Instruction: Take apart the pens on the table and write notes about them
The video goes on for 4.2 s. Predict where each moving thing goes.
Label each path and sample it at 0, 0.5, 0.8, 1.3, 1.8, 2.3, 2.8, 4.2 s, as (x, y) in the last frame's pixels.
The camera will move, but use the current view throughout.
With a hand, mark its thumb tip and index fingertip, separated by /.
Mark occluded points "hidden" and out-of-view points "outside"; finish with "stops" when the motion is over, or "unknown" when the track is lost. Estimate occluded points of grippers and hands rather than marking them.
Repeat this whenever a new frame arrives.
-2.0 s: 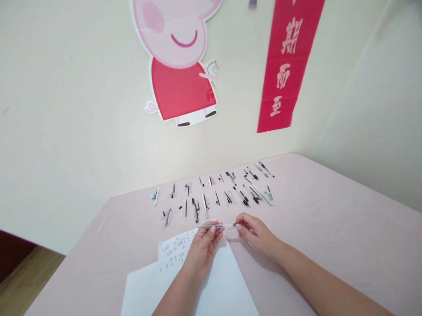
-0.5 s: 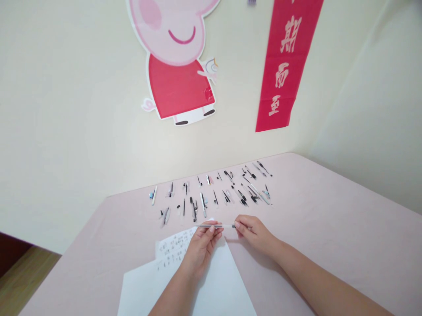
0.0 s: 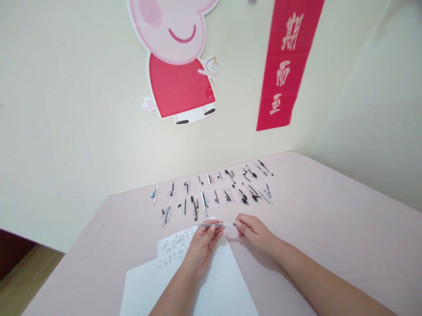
clear pen with black end: (218, 225) (218, 226) (218, 226) (220, 224) (240, 230) (227, 222) (225, 227) (222, 228)
left hand: (216, 225)/(216, 222) (217, 226)/(217, 223) (216, 227)/(217, 224) (217, 225)/(218, 222) (246, 252)/(248, 253) (235, 288)/(236, 258) (230, 276)/(225, 252) (230, 275)/(224, 250)
right hand: (235, 222)/(240, 235) (236, 221)/(242, 235) (236, 220)/(242, 232) (237, 236)/(228, 222) (234, 224)/(221, 227) (216, 228)/(218, 228) (216, 238)/(214, 238) (217, 237)/(213, 239)

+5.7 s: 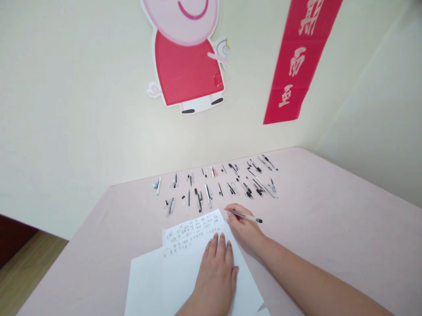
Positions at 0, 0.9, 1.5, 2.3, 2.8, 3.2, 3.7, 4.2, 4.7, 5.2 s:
clear pen with black end: (244, 216) (256, 213) (245, 220) (244, 221) (245, 231) (240, 241) (236, 250) (252, 237) (249, 231) (245, 232)
left hand: (237, 265)/(231, 244) (233, 263)/(232, 244) (227, 251)/(232, 254) (219, 239)/(224, 236) (220, 238)/(218, 230) (222, 238)/(222, 225) (217, 234)/(220, 225) (219, 239)/(223, 234) (220, 240)/(223, 235) (222, 241)/(224, 236)
right hand: (229, 213)/(225, 213) (244, 202)/(238, 200) (242, 217)/(233, 208) (239, 217)/(233, 209) (227, 226)/(226, 218) (222, 234)/(219, 224) (223, 238)/(215, 230) (236, 228)/(221, 228) (234, 226)/(235, 237) (231, 228)/(233, 238)

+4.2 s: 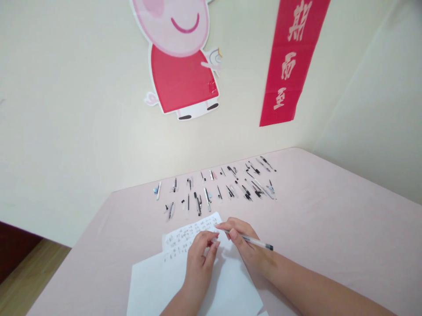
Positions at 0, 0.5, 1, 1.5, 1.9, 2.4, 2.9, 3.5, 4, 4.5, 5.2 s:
clear pen with black end: (247, 239) (245, 234) (241, 234) (235, 232) (229, 226) (226, 226) (226, 227) (223, 226) (218, 220) (218, 221) (246, 179)
left hand: (216, 242)/(220, 237) (218, 243)/(220, 238) (219, 244)/(222, 239) (219, 244)/(222, 240) (216, 243)/(220, 233) (215, 243)/(215, 237) (214, 242)/(216, 248) (214, 239)/(216, 247) (210, 235)/(213, 246) (209, 234)/(212, 245) (218, 241)/(218, 249)
right hand: (232, 230)/(218, 231) (229, 229)/(231, 239) (227, 230)/(230, 240) (220, 233)/(225, 236) (219, 231)/(224, 232) (224, 221)/(223, 229) (223, 224)/(223, 230) (223, 220)/(219, 221) (237, 208)/(229, 202) (236, 209)/(228, 205) (257, 187)/(255, 187)

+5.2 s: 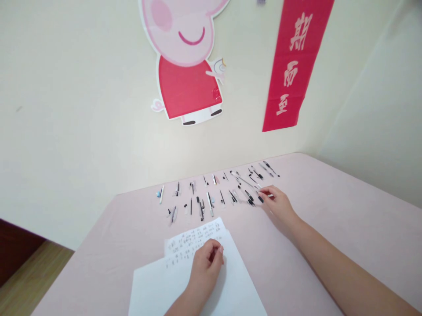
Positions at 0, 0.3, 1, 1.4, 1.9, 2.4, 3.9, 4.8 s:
clear pen with black end: (250, 184) (278, 178) (266, 172) stops
right hand: (261, 193)/(259, 193) (284, 183)/(283, 184) (271, 178)/(272, 179) (270, 178)/(272, 178) (272, 181)/(273, 181) (270, 179)/(269, 181) (247, 223)/(246, 226) (271, 194)/(269, 192)

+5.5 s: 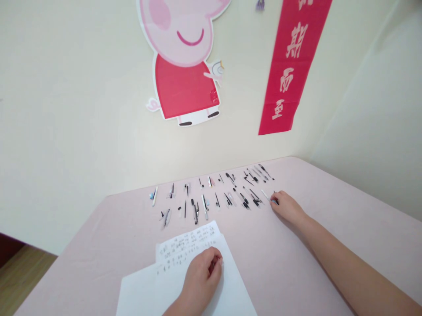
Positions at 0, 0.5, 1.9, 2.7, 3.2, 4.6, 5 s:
white pen barrel: (267, 197) (267, 213) (249, 222) (244, 218) (226, 252) (211, 233) (212, 233)
black ink refill: (275, 196) hidden (258, 236) (257, 239) (256, 233) (246, 228) (246, 230)
clear blue pen cap: hidden (273, 224) (248, 239) stops
left hand: (218, 261)/(221, 265) (218, 262)/(222, 265) (244, 232)/(244, 231) (241, 226)/(242, 226) (230, 246)/(225, 247) (207, 236)/(213, 231) (207, 236)/(213, 232)
right hand: (273, 202)/(271, 202) (270, 223)/(270, 225) (267, 215)/(265, 220) (261, 225)/(265, 233) (264, 228)/(255, 227) (252, 230)/(246, 231) (251, 231)/(246, 232)

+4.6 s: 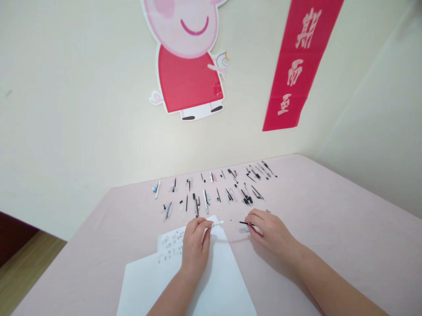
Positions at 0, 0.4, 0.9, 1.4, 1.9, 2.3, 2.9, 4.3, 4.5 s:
white pen barrel: (211, 226) (211, 226) (212, 228) (220, 231) (220, 231) (224, 233) (224, 233) (219, 228) (220, 229)
black ink refill: (246, 223) (245, 225) (243, 224) (237, 230) (242, 230) (239, 233) (237, 232) (230, 225) (230, 225)
left hand: (207, 229)/(213, 225) (207, 229)/(213, 225) (206, 229)/(213, 227) (214, 233)/(220, 231) (215, 233)/(221, 231) (217, 236)/(224, 233) (217, 235)/(223, 233) (211, 233)/(218, 231) (212, 233)/(218, 230)
right hand: (251, 225)/(245, 226) (251, 226)/(245, 227) (250, 223)/(246, 227) (242, 230)/(236, 225) (242, 230)/(238, 226) (239, 233)/(238, 235) (241, 231)/(239, 236) (269, 211)/(268, 213) (268, 210)/(265, 212)

